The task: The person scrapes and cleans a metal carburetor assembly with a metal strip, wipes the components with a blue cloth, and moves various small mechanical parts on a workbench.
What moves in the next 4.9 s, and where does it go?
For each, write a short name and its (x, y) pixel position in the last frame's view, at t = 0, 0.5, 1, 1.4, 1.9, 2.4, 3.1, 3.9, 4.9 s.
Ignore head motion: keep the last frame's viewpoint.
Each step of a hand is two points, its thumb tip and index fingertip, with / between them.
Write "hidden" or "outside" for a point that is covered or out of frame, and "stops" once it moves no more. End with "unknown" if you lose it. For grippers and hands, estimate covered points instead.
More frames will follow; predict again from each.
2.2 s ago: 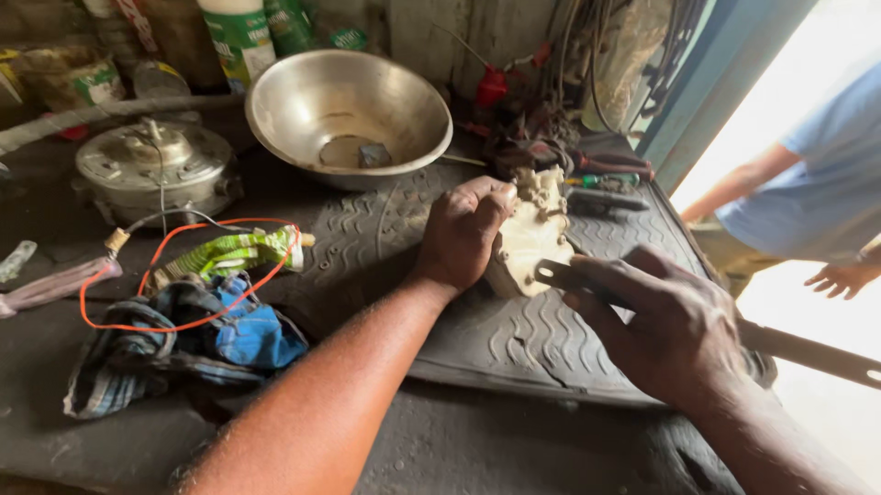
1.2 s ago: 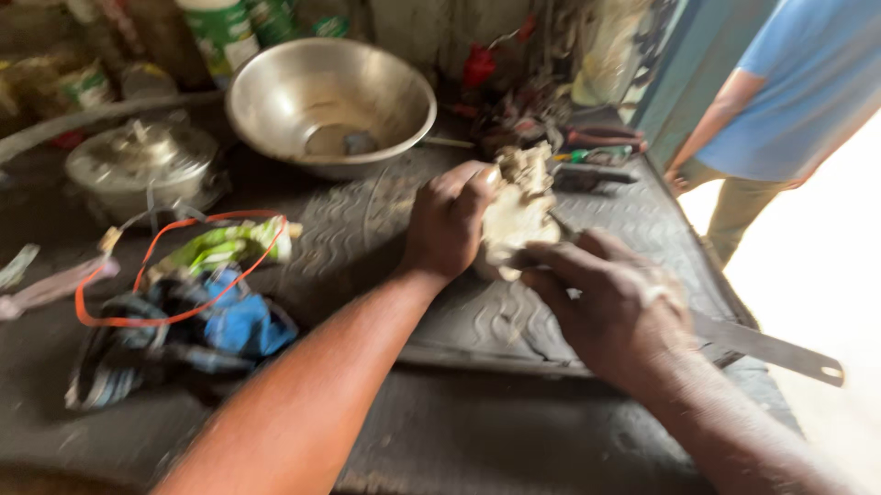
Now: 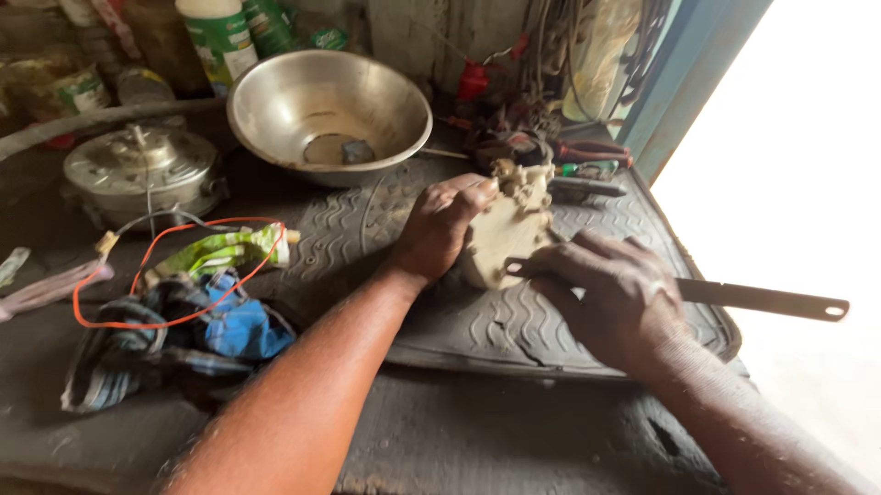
long flat metal strip: (681, 290) (665, 233) (534, 258) (705, 290) (693, 287) (679, 276) (658, 264) (657, 260) (655, 277)
left hand: (484, 193)/(490, 207) (485, 194)/(487, 192) (485, 181)/(492, 210) (504, 184)/(502, 198) (492, 187)/(503, 195) (489, 193)/(499, 191) (492, 192)/(503, 190) (489, 189)/(500, 188) (487, 183)/(494, 191)
right hand: (542, 279)/(541, 263) (531, 266)/(534, 253) (554, 265)/(555, 254) (570, 254)/(571, 235) (565, 249)/(565, 231) (551, 247)/(546, 222) (535, 248)/(533, 225) (535, 237)/(533, 217) (533, 249)/(533, 227)

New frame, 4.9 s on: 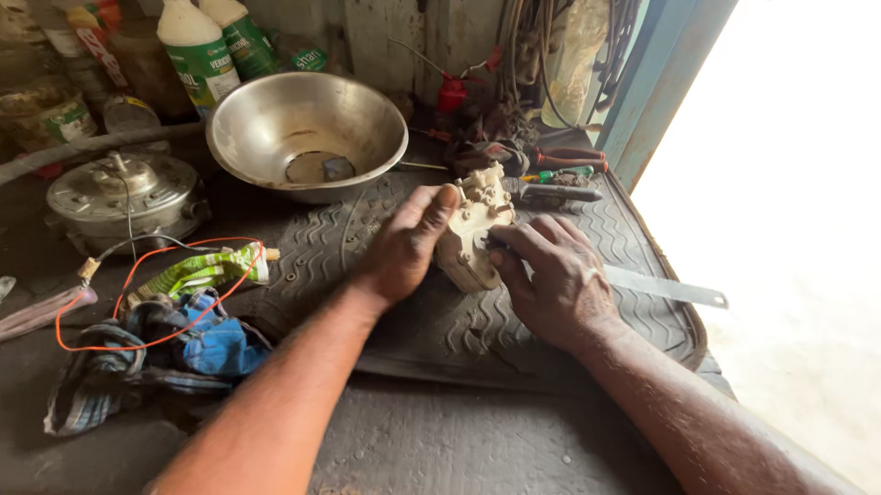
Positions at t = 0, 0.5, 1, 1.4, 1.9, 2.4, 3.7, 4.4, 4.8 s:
bright blue plaid cloth: (216, 342) (216, 342) (236, 305) (421, 252) (454, 320) (426, 312) (553, 453) (427, 473) (106, 184)
dark plaid rag: (124, 368) (124, 368) (157, 370) (194, 372) (205, 371) stops
left hand: (447, 193)/(459, 199) (186, 475)/(160, 441) (207, 303)/(191, 297) (383, 198)/(374, 188) (425, 288)/(429, 286) (394, 278)/(393, 290) (431, 247)/(440, 245) (324, 198)/(335, 190) (161, 145)/(175, 130)
right hand: (496, 255)/(495, 233) (496, 253)/(496, 236) (499, 253)/(502, 236) (500, 253)/(502, 238) (485, 260)/(492, 229) (478, 271)/(501, 243) (473, 267)/(489, 249) (491, 255)/(495, 250) (532, 242)/(537, 239)

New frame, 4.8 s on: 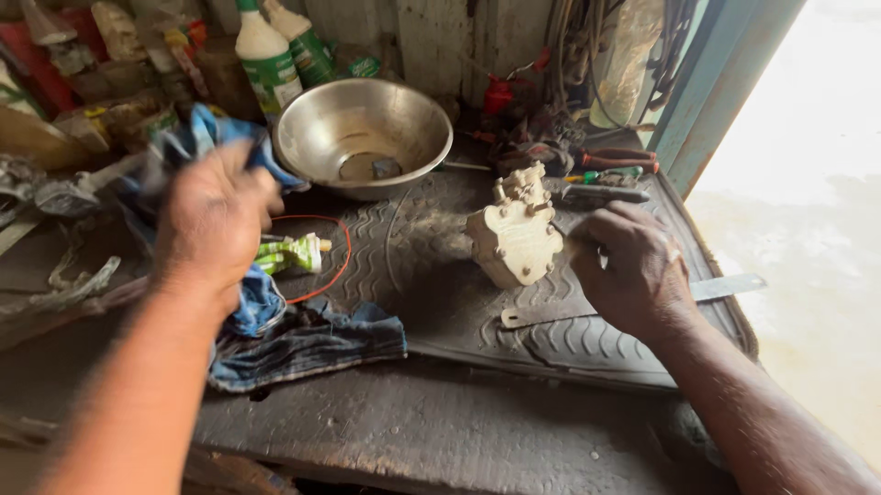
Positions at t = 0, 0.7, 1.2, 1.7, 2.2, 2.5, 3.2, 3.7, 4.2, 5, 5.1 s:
long flat metal strip: (606, 305) (658, 276) (675, 273) (675, 264) (665, 258) (663, 267) (659, 253) (645, 280) (650, 281) (665, 295) (660, 287)
bright blue plaid cloth: (207, 186) (211, 264) stops
left hand: (249, 154)/(259, 141) (506, 181)/(514, 182) (513, 197)/(522, 175) (510, 202)/(521, 179) (505, 199)/(518, 178) (503, 198)/(518, 176) (502, 201)/(518, 174) (506, 201)/(520, 173) (505, 202)/(522, 174) (500, 198)/(512, 164) (500, 198)/(512, 164)
right hand: (573, 245)/(578, 241) (571, 279)/(564, 268) (548, 253)/(560, 243) (541, 244)/(554, 230) (532, 241)/(547, 229) (540, 240)/(554, 232) (535, 224)/(553, 217) (522, 256)/(528, 241) (533, 251)/(523, 227) stops

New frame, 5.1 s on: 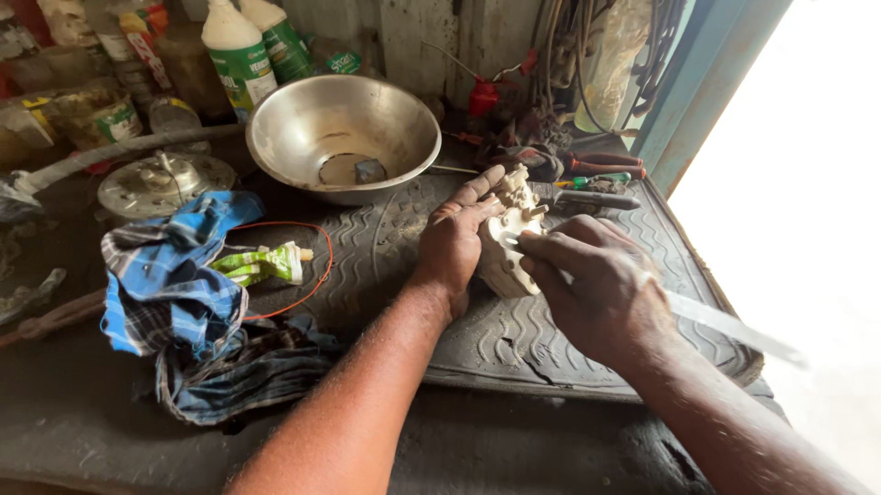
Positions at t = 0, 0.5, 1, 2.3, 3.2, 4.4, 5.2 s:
long flat metal strip: (669, 301) (662, 294) (667, 309) (678, 318) (682, 316) (689, 325) (679, 328)
left hand: (495, 204)/(507, 168) (499, 203)/(510, 168) (494, 207)/(508, 169) (492, 212)/(498, 172) (489, 229)/(503, 174) (487, 227)/(507, 171) (500, 203)/(477, 167)
right hand: (528, 264)/(522, 243) (519, 258)/(515, 236) (518, 255)/(514, 237) (534, 259)/(527, 249) (549, 240)/(553, 252) (548, 250)/(543, 250) (542, 250)/(536, 242)

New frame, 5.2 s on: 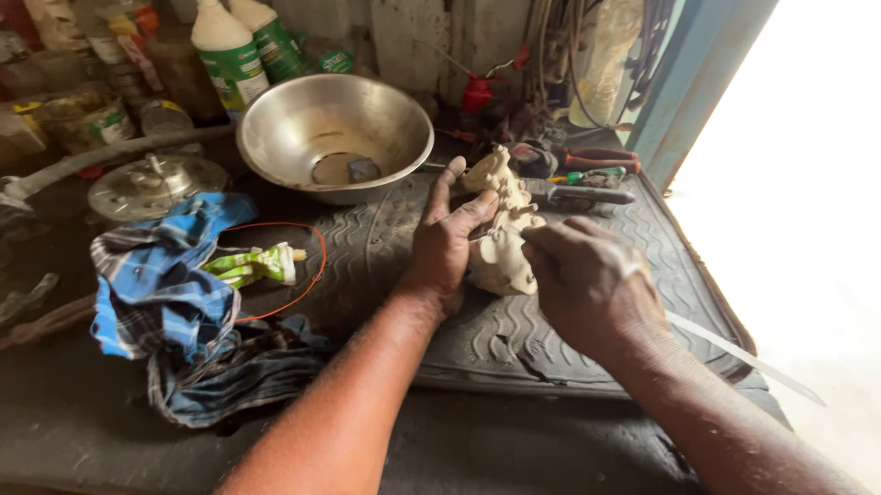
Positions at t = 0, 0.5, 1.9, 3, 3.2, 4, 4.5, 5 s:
long flat metal strip: (672, 318) (666, 308) (674, 293) (686, 255) (694, 251) (712, 274) (737, 269) (736, 290)
left hand: (490, 196)/(467, 159) (483, 189)/(457, 164) (482, 202)/(478, 169) stops
right hand: (533, 243)/(527, 235) (527, 234)/(525, 224) (532, 262)/(522, 242) (556, 276)/(549, 264) (560, 278)/(555, 269) (567, 265)/(565, 247) (566, 244)/(564, 238) (570, 237)/(565, 240)

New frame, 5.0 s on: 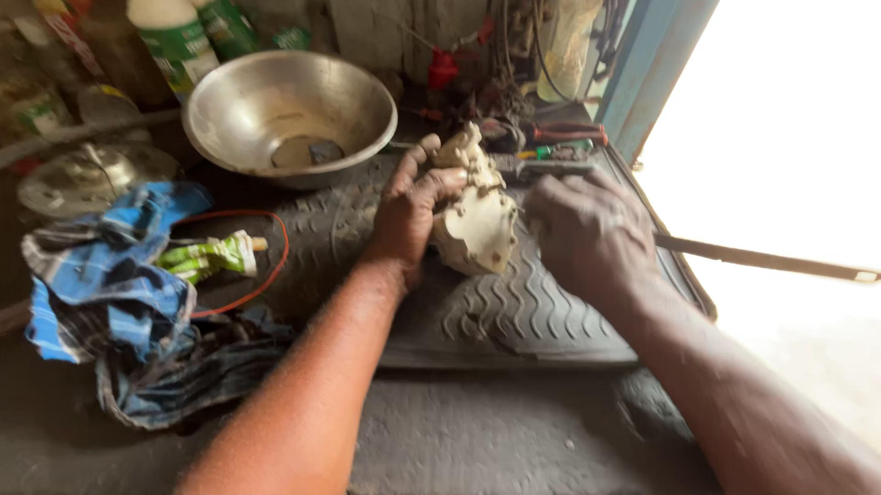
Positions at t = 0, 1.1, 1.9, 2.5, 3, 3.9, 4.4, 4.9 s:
long flat metal strip: (698, 249) (530, 207) (750, 367) (765, 382) (789, 392) (520, 218) (738, 362) (645, 269)
right hand: (536, 204)/(532, 208) (535, 216)/(528, 208) (525, 214)/(519, 205) (527, 217)/(515, 211) (538, 220)/(524, 216) (527, 220)/(518, 218) (518, 225)/(503, 221) (501, 234)/(487, 216)

